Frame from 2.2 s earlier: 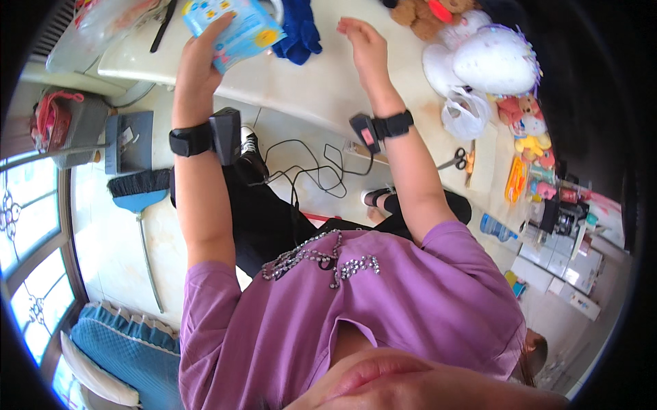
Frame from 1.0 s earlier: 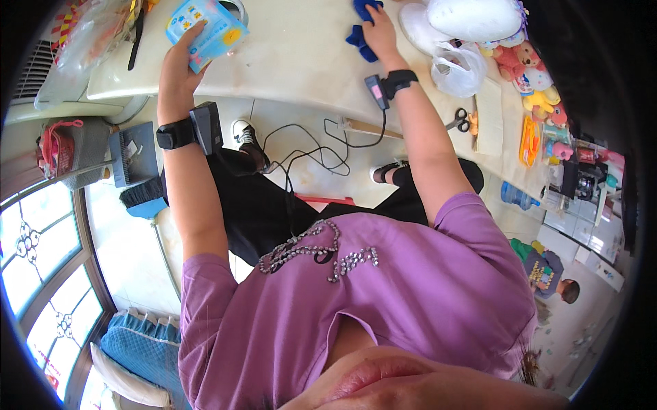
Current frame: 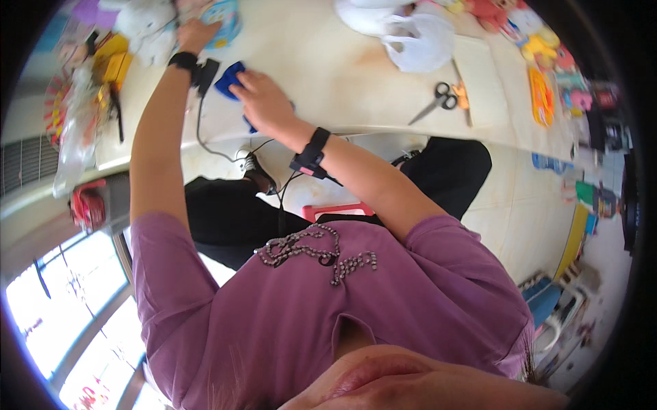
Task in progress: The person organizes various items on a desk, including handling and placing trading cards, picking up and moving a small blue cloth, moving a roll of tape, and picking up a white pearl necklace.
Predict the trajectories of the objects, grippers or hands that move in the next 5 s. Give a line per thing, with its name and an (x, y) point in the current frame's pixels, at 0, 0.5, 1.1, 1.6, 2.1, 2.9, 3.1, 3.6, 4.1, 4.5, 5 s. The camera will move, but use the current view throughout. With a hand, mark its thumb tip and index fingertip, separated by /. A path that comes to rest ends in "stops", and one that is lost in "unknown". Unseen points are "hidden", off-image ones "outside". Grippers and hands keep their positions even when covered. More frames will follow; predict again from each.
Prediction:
dark blue cloth: (236, 87) (294, 80) (170, 126) (189, 91) (137, 103) (263, 91) (196, 118) (150, 106) (164, 100) (176, 94) (176, 94)
glass bowl of snacks: (90, 115) (90, 115) (90, 115) (90, 115) (90, 115) (90, 115) (90, 115) (90, 115) (102, 115) (135, 118) (267, 45)
clear plastic bag with red print: (78, 123) (78, 123) (78, 123) (78, 123) (78, 123) (78, 123) (78, 123) (78, 123) (91, 129) (118, 126) (264, 55)
left hand: (227, 21)/(200, 21) (168, 138)/(173, 128) (174, 137)/(188, 131) (135, 160)/(136, 158) (124, 156)/(126, 150) (156, 372)/(153, 381) (153, 368)/(147, 373) (134, 347)/(135, 352) (77, 286)/(69, 280) (99, 180)/(102, 173) (168, 93)/(146, 95)
right hand: (250, 98)/(240, 82) (300, 81)/(299, 58) (184, 106)/(171, 100) (204, 90)/(193, 70) (146, 90)/(134, 80) (284, 86)/(274, 66) (228, 109)/(212, 97) (175, 88)/(170, 84) (115, 88)/(113, 97) (148, 87)/(154, 89) (333, 46)/(323, 46)

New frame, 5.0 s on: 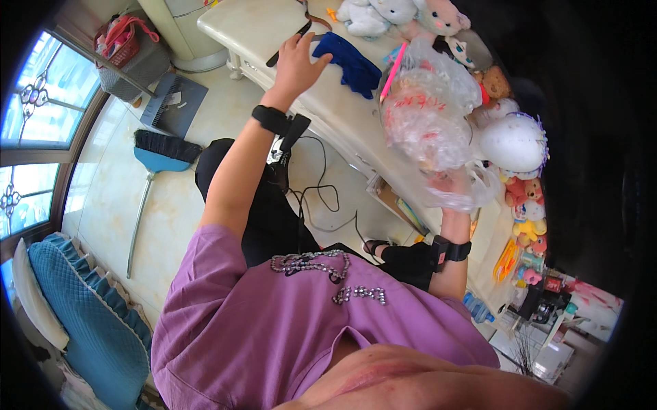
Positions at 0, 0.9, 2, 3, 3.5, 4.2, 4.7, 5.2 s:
glass bowl of snacks: (426, 113) (438, 139) stops
clear plastic bag with red print: (429, 121) (438, 146) stops
pearl strand with black leather straps: (293, 41) (281, 56) (466, 276) (452, 256) (476, 249) (520, 298) (535, 328) (463, 264)
pink pen: (393, 72) (429, 94) stops
left hand: (321, 50)/(304, 30) (261, 62)/(252, 57) (327, 134)/(346, 107) (372, 171)/(382, 154) (433, 217)/(426, 222) (405, 181)/(396, 170) (483, 207)/(482, 215) (377, 150)/(374, 128)
right hand: (453, 151)/(443, 143) (456, 182)/(455, 177) (456, 242)/(453, 218) (467, 243)/(470, 215) (503, 236)/(515, 218) (474, 221)/(479, 209) (410, 210)/(426, 179) (411, 210)/(409, 206)

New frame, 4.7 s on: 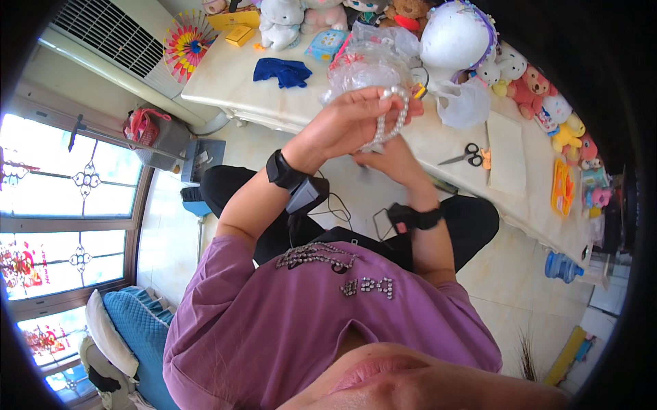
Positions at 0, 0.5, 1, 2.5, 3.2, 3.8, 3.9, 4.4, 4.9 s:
dark blue cloth: (282, 72) (282, 72) (282, 72) (282, 72) (282, 72) (282, 72) (282, 72) (230, 66) (196, 92)
pearl strand with black leather straps: (388, 119) (355, 153) (359, 134) hidden hidden hidden hidden hidden hidden
left hand: (382, 94)/(400, 103) (307, 116)/(306, 103) (367, 150)/(368, 145) (286, 64)/(286, 62) (284, 62)/(285, 60) (269, 65)/(270, 63) (260, 68)/(261, 65) (231, 82)/(232, 76) (211, 85)/(210, 80)
right hand: (357, 150)/(364, 116) (369, 152)/(372, 151) (376, 99)/(369, 100) outside outside (242, 10)/(242, 9) (278, 55)/(270, 53) (238, 62)/(231, 53) (215, 94)/(202, 92)

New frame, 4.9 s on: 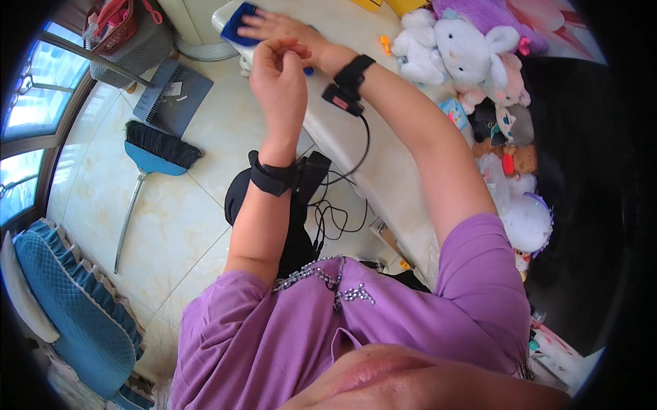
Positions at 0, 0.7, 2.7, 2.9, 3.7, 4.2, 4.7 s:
dark blue cloth: (246, 27) hidden (381, 212) (425, 266) (466, 278) (463, 292) (463, 292)
clear plastic bag with red print: (458, 231) (458, 231) (458, 231) (458, 231) (446, 200) (468, 256) (481, 245)
left hand: (292, 48)/(296, 37) (256, 44)/(262, 34) (348, 87)/(354, 80) (431, 180)/(445, 159) (479, 153)/(473, 149) (520, 175)/(513, 172) (480, 208)/(494, 188)
right hand: (266, 41)/(248, 25) (312, 30)/(293, 16) (393, 245)/(391, 236) (435, 265)/(441, 256) (456, 267)/(461, 267) (461, 291)/(463, 287) (506, 281)/(512, 272)

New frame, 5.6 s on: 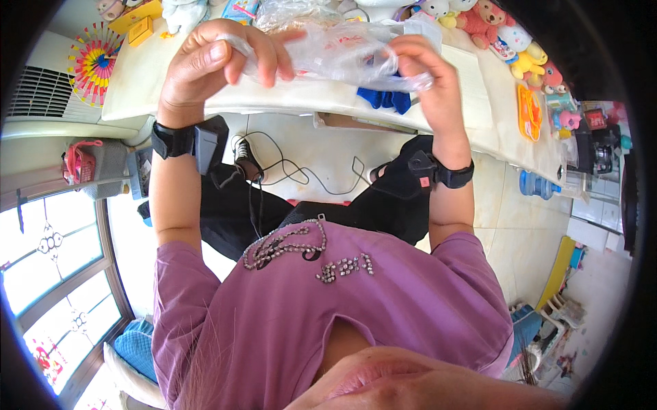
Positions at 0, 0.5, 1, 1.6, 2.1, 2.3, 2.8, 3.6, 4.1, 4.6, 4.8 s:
glass bowl of snacks: (303, 18) (303, 18) (303, 18) (303, 18) (303, 18) (306, 32) (288, 49) (108, 95) (112, 69) (129, 63) (124, 67)
clear plastic bag with red print: (334, 55) (335, 62) (310, 43) (324, 29) (313, 26) (308, 25) (295, 39) (100, 89) (103, 68) (120, 56) (115, 61)
left hand: (214, 43)/(230, 75) (373, 54)/(361, 55) outside/(358, 18) (329, 10)/(340, 2) (258, 17)/(263, 20) (254, 23)/(247, 20) (273, 69)/(280, 57) (106, 116)/(114, 112) (108, 91)/(116, 85) (114, 88)/(123, 79) (108, 86)/(121, 82)
right hand: (394, 61)/(393, 52) (368, 30)/(349, 10) (356, 26)/(359, 19) outside (377, 27)/(378, 27) (375, 31)/(374, 28) (353, 38)/(348, 47) (253, 84)/(247, 79) (269, 91)/(261, 87) (266, 35)/(278, 22) (258, 7)/(276, 5)

